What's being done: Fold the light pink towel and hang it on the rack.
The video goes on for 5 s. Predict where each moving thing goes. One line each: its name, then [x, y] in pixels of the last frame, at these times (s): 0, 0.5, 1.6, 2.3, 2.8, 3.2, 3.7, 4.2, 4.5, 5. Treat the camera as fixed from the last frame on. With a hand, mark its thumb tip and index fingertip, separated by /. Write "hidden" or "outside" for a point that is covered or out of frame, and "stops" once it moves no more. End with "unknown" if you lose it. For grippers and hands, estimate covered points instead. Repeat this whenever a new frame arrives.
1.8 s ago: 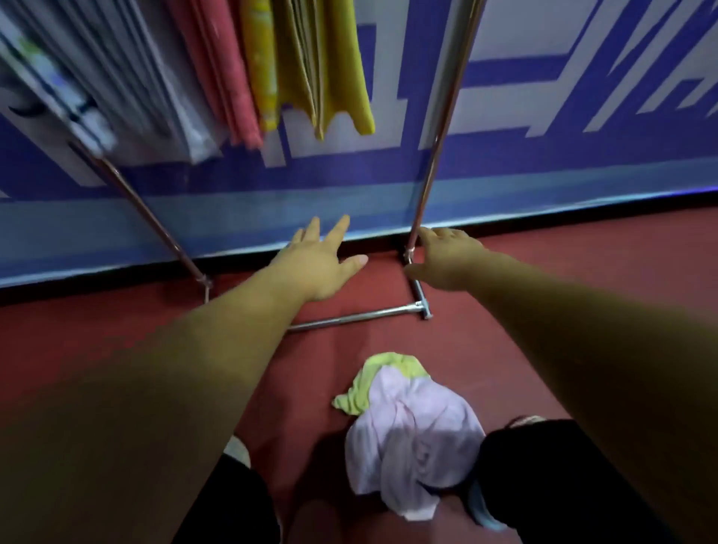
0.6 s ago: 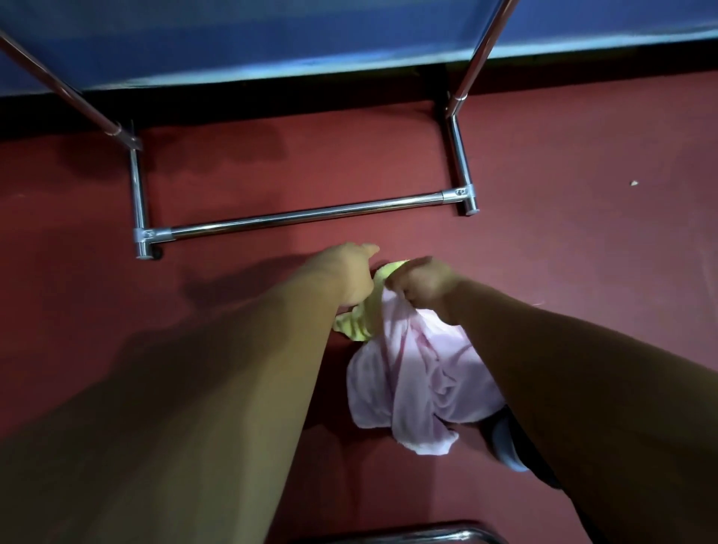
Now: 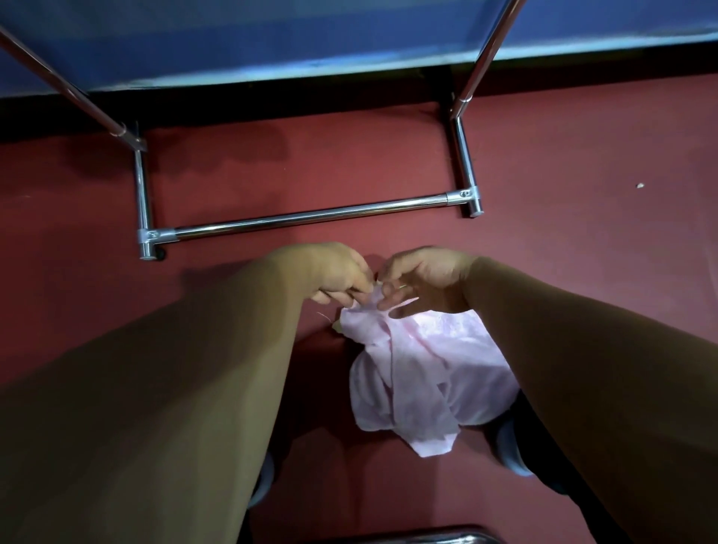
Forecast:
right hand: [386, 286]/[381, 287] [374, 325]/[367, 325] [649, 216]/[618, 230] unknown

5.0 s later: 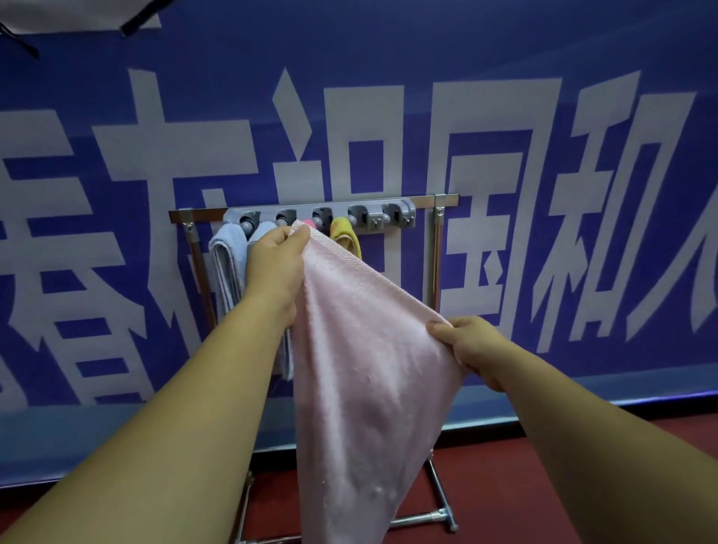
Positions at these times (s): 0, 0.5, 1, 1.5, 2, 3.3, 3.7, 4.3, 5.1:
light pink towel: [365, 393] [361, 408] [382, 437] [371, 459] [357, 447] [342, 427] [318, 403] [364, 396] [366, 418]
left hand: [305, 226]/[314, 239] [290, 270]/[294, 292] [355, 311]/[362, 321] [356, 338]/[378, 339] [352, 332]/[369, 340] [309, 318]/[328, 313] [276, 290]/[292, 283] [306, 275]/[319, 269] [319, 298]/[328, 300]
right hand: [432, 325]/[430, 340] [445, 344]/[435, 347] [408, 348]/[384, 340] [376, 340]/[378, 354] [366, 337]/[375, 353] [382, 357]/[396, 366] [377, 285]/[385, 293] [405, 258]/[410, 259] [420, 290]/[422, 289]

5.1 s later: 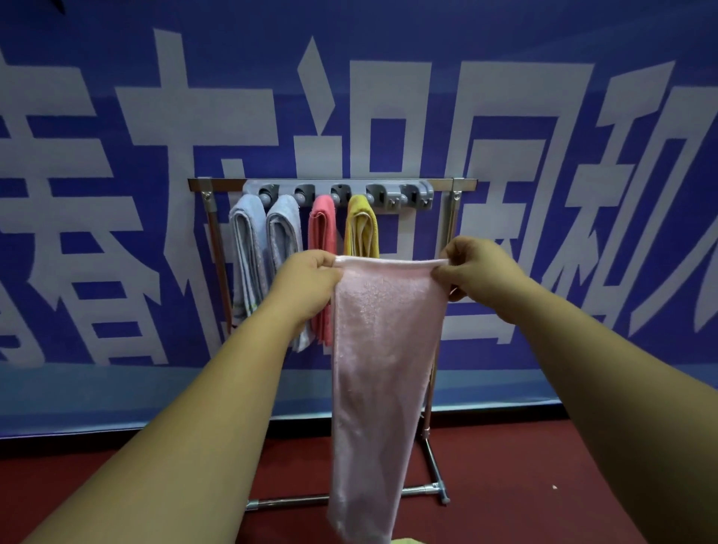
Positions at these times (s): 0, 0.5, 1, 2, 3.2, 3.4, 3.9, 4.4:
light pink towel: [379, 387] [388, 396] [382, 400] [386, 403] [388, 401] [390, 402] [370, 394] [373, 350]
left hand: [339, 271]/[348, 273] [345, 299]/[354, 304] [353, 305]/[361, 308] [367, 304]/[375, 298] [376, 301]/[383, 301] [381, 309]/[381, 303] [358, 287]/[367, 281] [389, 289]/[382, 271]
right hand: [438, 269]/[440, 268] [439, 317]/[421, 305] [437, 316]/[400, 315] [406, 312]/[390, 298] [384, 286]/[401, 290] [382, 285]/[403, 292] [391, 277]/[399, 277] [390, 209]/[392, 203]

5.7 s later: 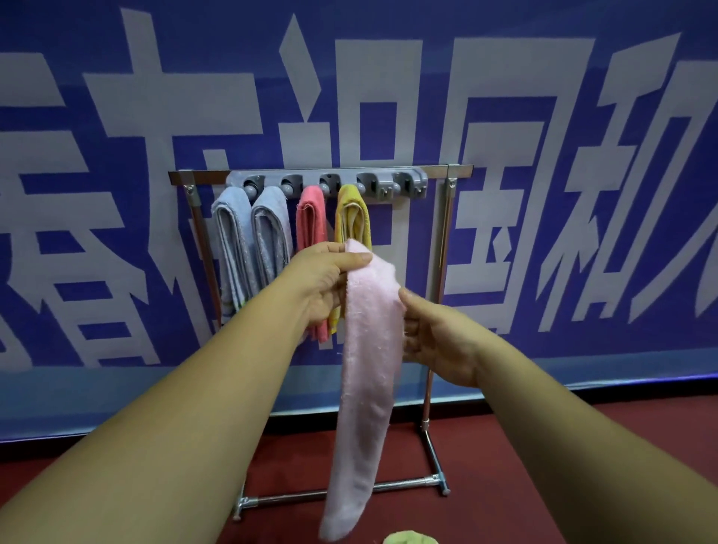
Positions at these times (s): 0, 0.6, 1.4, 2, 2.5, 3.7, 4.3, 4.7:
light pink towel: [368, 376] [376, 354] [392, 353] [390, 379] [385, 349] [381, 371] [396, 333] [360, 346]
left hand: [371, 262]/[367, 259] [369, 236]/[363, 226] [389, 311]/[391, 302] [382, 293]/[384, 285] [376, 313]/[370, 266] [364, 292]/[338, 253] [349, 285]/[335, 260] [350, 263]/[337, 241]
right hand: [393, 296]/[380, 328] [401, 288]/[387, 279] [413, 251]/[409, 237] [411, 260]/[401, 283] [391, 336]/[383, 335] [387, 326]/[376, 320] [386, 299]/[384, 309] [377, 345]/[364, 335]

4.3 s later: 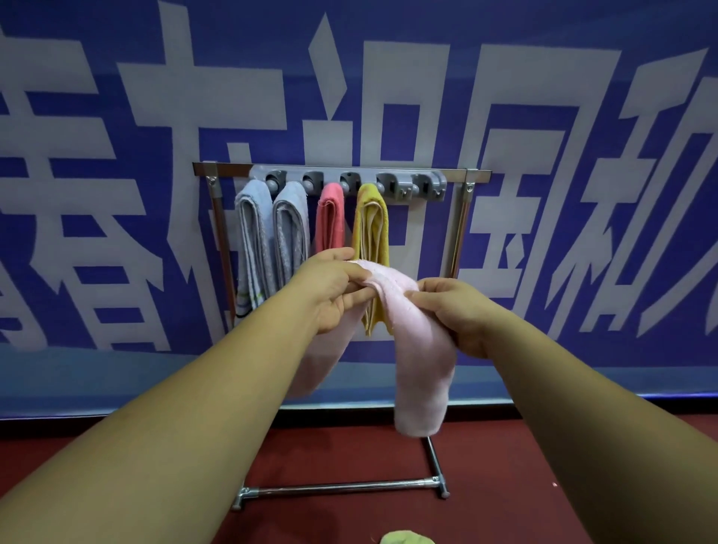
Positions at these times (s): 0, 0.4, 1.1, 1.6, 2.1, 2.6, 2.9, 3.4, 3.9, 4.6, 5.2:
light pink towel: [413, 331] [377, 340] [396, 328] [424, 319] [449, 290] [415, 285] [404, 262] [406, 271] [397, 284] [384, 289] [397, 287]
left hand: [370, 281]/[355, 256] [372, 260]/[359, 238] [394, 235]/[393, 231] [411, 209]/[418, 240] [446, 211]/[457, 215] [431, 185]/[448, 189] [420, 170]/[422, 174] [396, 172]/[386, 162] [413, 201]/[409, 189] [402, 191]/[408, 186] [401, 204]/[402, 195]
right hand: [405, 297]/[402, 306] [396, 341]/[382, 331] [430, 249]/[406, 290] [424, 213]/[416, 228] [453, 196]/[445, 216] [450, 188]/[444, 190] [434, 170]/[431, 170] [422, 179]/[422, 181] [419, 182]/[414, 176] [405, 201]/[411, 193] [418, 204]/[412, 201]

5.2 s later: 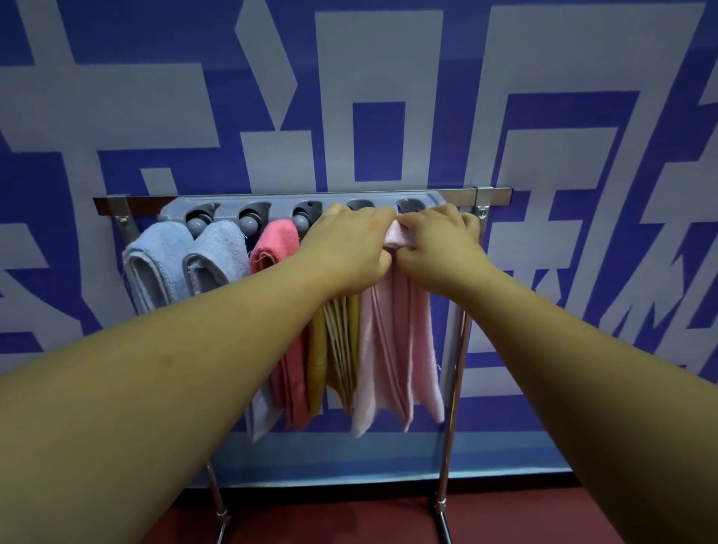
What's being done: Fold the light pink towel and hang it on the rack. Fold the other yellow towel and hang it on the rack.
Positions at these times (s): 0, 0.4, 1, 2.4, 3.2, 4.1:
left hand: [379, 248]/[382, 233] [385, 253]/[381, 220] [348, 309]/[325, 239] outside/[365, 512] outside outside
right hand: [407, 246]/[398, 241] [394, 251]/[401, 249] [441, 301]/[446, 244] outside/[437, 535] outside outside

